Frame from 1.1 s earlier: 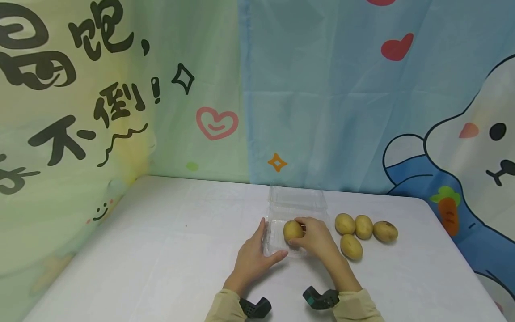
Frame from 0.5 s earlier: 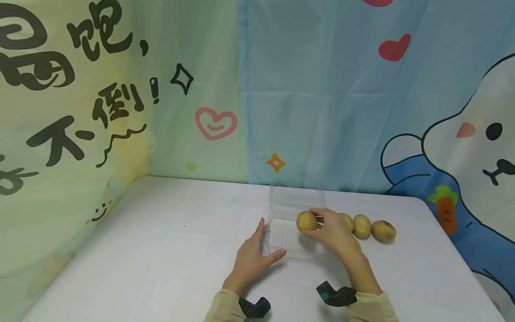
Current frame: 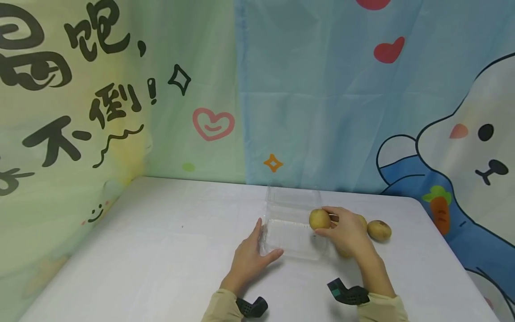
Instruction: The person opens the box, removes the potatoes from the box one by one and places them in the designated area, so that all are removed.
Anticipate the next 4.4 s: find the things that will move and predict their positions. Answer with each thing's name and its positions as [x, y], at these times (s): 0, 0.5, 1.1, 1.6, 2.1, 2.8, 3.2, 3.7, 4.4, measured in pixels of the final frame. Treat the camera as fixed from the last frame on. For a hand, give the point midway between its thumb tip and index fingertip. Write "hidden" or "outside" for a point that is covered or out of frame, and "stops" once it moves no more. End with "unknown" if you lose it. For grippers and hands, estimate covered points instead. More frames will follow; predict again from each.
yellow potato: [319, 220] [338, 218] [358, 222] [368, 233] [368, 244] [368, 245] stops
right hand: [323, 217] [340, 215] [360, 219] [369, 229] [368, 239] [368, 242] [368, 241] [369, 240] [374, 226]

